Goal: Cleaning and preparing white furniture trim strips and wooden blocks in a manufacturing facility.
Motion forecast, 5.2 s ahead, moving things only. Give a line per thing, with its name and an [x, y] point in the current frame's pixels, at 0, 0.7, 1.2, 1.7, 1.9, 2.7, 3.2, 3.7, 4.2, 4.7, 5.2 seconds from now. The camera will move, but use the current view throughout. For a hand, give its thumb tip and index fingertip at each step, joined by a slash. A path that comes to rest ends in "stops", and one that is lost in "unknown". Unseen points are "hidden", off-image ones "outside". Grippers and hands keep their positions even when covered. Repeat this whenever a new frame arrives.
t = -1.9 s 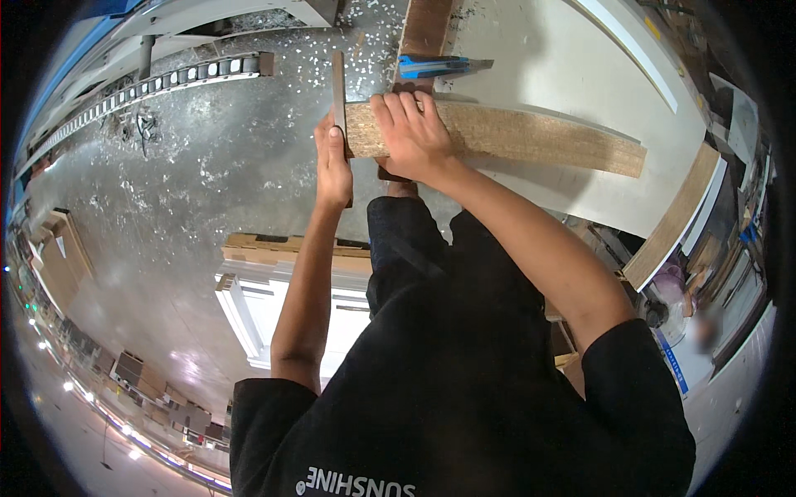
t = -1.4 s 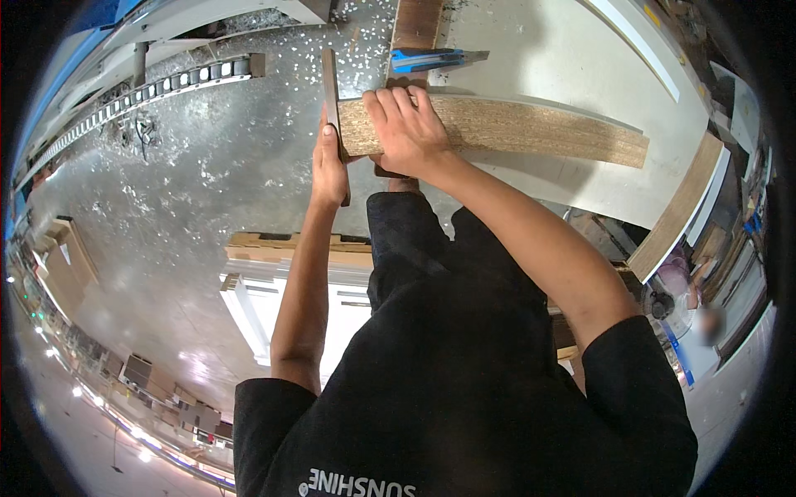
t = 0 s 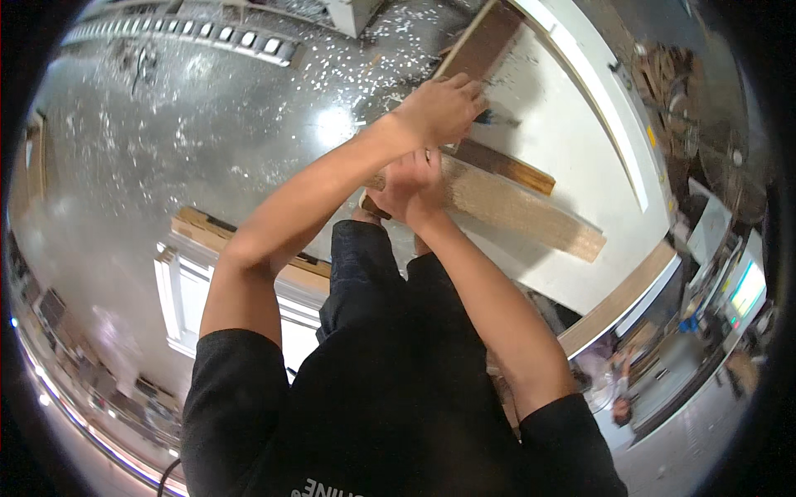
blue utility knife: [483, 117] [354, 189] [354, 189] [360, 160] [360, 158] [362, 139] [362, 145] [368, 142] [373, 131] [342, 149] [351, 93]
wood-grain board with white edges: [498, 201] [460, 186] [460, 186] [464, 186] [463, 185] [463, 189] [469, 190] [470, 192] [469, 189] [474, 195] [498, 208]
left hand: [469, 116]/[477, 97] [349, 198]/[355, 184] [349, 193]/[357, 182] [354, 165]/[365, 154] [354, 162]/[364, 151] [358, 144]/[368, 132] [359, 148]/[369, 138] [364, 144]/[370, 132] [367, 137]/[375, 125] [335, 151]/[340, 142] [358, 102]/[359, 92]
right hand: [371, 188]/[388, 141] [385, 183]/[402, 130] [387, 186]/[404, 131] [385, 187]/[399, 132] [384, 187]/[397, 132] [384, 181]/[400, 128] [382, 175]/[401, 127] [387, 173]/[407, 125] [391, 168]/[413, 119] [386, 160]/[414, 112] [377, 180]/[410, 126]

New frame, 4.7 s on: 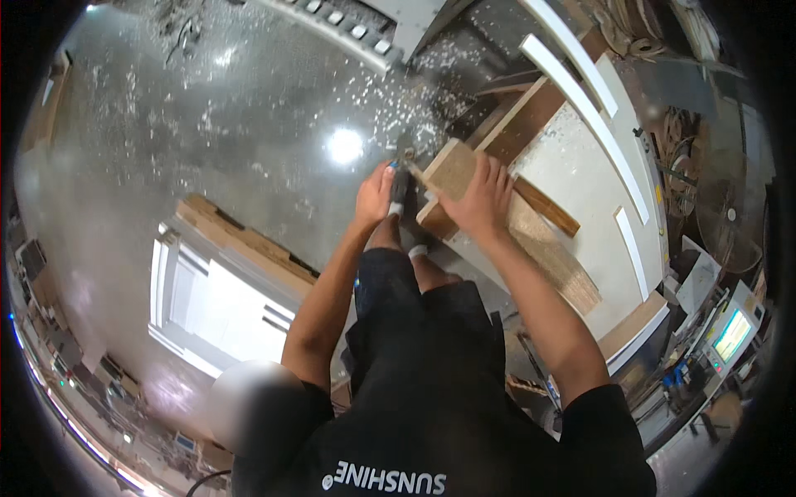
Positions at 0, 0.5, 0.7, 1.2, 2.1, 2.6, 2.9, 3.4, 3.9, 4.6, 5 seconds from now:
blue utility knife: [394, 165] [430, 114] [544, 153] [550, 170] stops
wood-grain board with white edges: [520, 226] [546, 246] [565, 262] [554, 259] [624, 248] [642, 313] [613, 342] [599, 366] [598, 366] [595, 339] [601, 337]
white trim strip: [632, 253] [632, 253] [632, 253] [632, 253] [632, 253] [632, 253] [632, 253] [632, 253] [618, 228] stops
left hand: [389, 165]/[390, 158] [434, 124]/[431, 115] [529, 156]/[534, 138] [521, 265]/[558, 231] [611, 300]/[634, 266] [631, 334]/[637, 314] [603, 332]/[601, 323] [585, 307]/[594, 286] [603, 218]/[616, 205] [588, 325]/[585, 309] [597, 327]/[596, 315]
right hand: [444, 184]/[481, 144] [436, 199]/[478, 156] [475, 249]/[516, 226] [491, 330]/[502, 332] [536, 333]/[546, 307] [531, 359]/[544, 346] [504, 378]/[510, 365] [495, 392]/[494, 375] [493, 393]/[495, 378] [524, 365]/[523, 358] [534, 365]/[522, 361]

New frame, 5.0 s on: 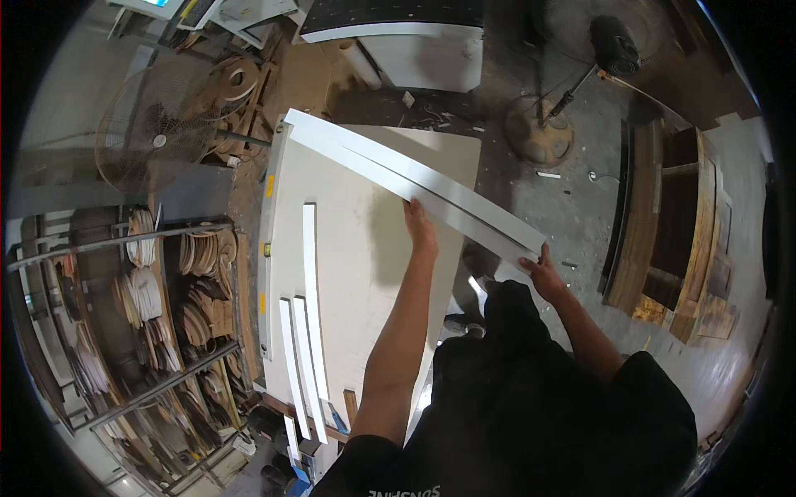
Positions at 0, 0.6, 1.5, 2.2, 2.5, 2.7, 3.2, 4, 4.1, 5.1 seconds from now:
wood-grain board with white edges: [417, 195] [421, 189] [418, 167] [415, 154] stops
white trim strip: [312, 301] [312, 301] [312, 301] [312, 301] [312, 301] [312, 301] [330, 306] [377, 384] [379, 383] [397, 379]
white trim strip: [306, 369] [306, 369] [306, 369] [306, 369] [321, 361] [313, 355] [328, 311] [376, 376] [377, 374] [394, 375]
left hand: [414, 197]/[409, 190] [422, 198]/[412, 194] [403, 342]/[393, 337] [340, 375]/[321, 378] [326, 392]/[310, 392] [319, 385]/[308, 383] [339, 340]/[319, 337] [386, 415]/[371, 410] [385, 416]/[369, 412] [391, 442]/[378, 444]
right hand: [520, 260]/[536, 239] [519, 243]/[523, 223] [536, 224]/[539, 208] [555, 260]/[557, 254] [541, 302]/[543, 285] [542, 335]/[546, 317] [542, 347]/[546, 334] [381, 369]/[361, 368] [385, 366]/[366, 366] [413, 281]/[393, 263]

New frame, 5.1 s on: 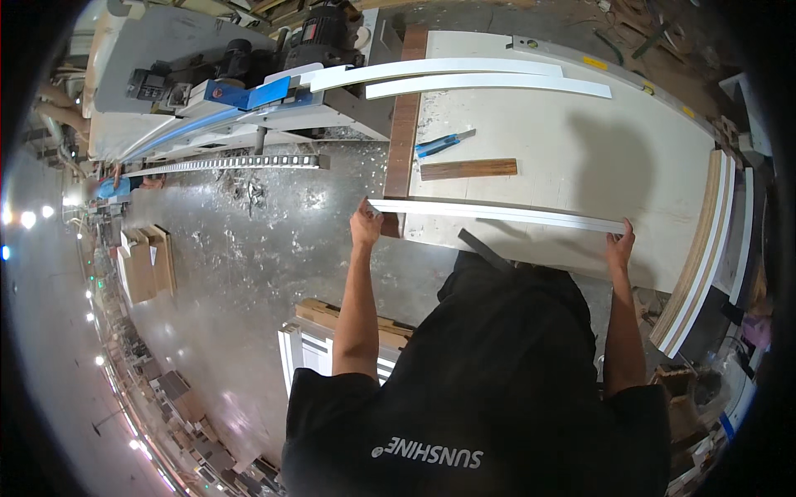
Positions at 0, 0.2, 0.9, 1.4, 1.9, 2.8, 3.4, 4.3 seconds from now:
blue utility knife: [442, 143] [442, 143] [442, 143] [442, 143] [442, 143] [447, 141] [385, 198] [386, 230]
left hand: [380, 215]/[365, 197] [374, 216]/[362, 196] [380, 215]/[379, 198] [383, 213]/[380, 195] [371, 205]/[376, 192] [445, 150]/[438, 132] [397, 199]/[385, 196] [391, 232]/[382, 236]
right hand: [608, 233]/[625, 216] [609, 233]/[627, 216] [601, 297]/[615, 291] [529, 222]/[532, 193] [525, 222]/[524, 205] [511, 232]/[519, 209] stops

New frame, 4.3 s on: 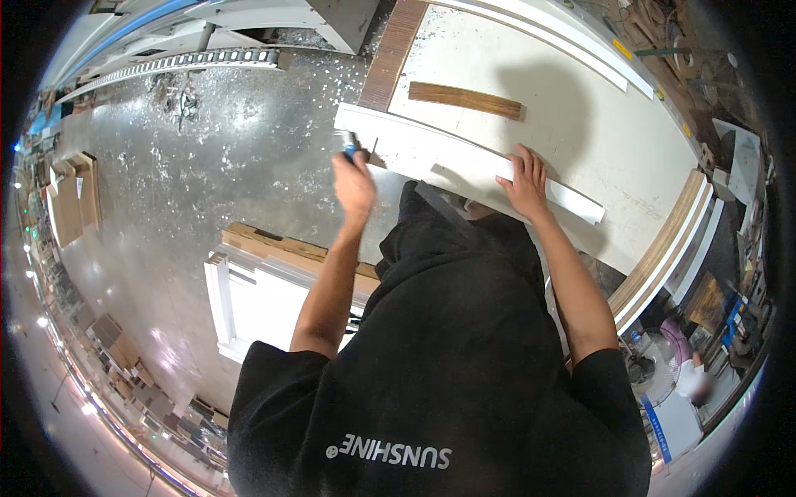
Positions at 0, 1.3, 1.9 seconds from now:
left hand: [356, 153]/[344, 157] [376, 136]/[367, 146] [350, 148]/[347, 155]

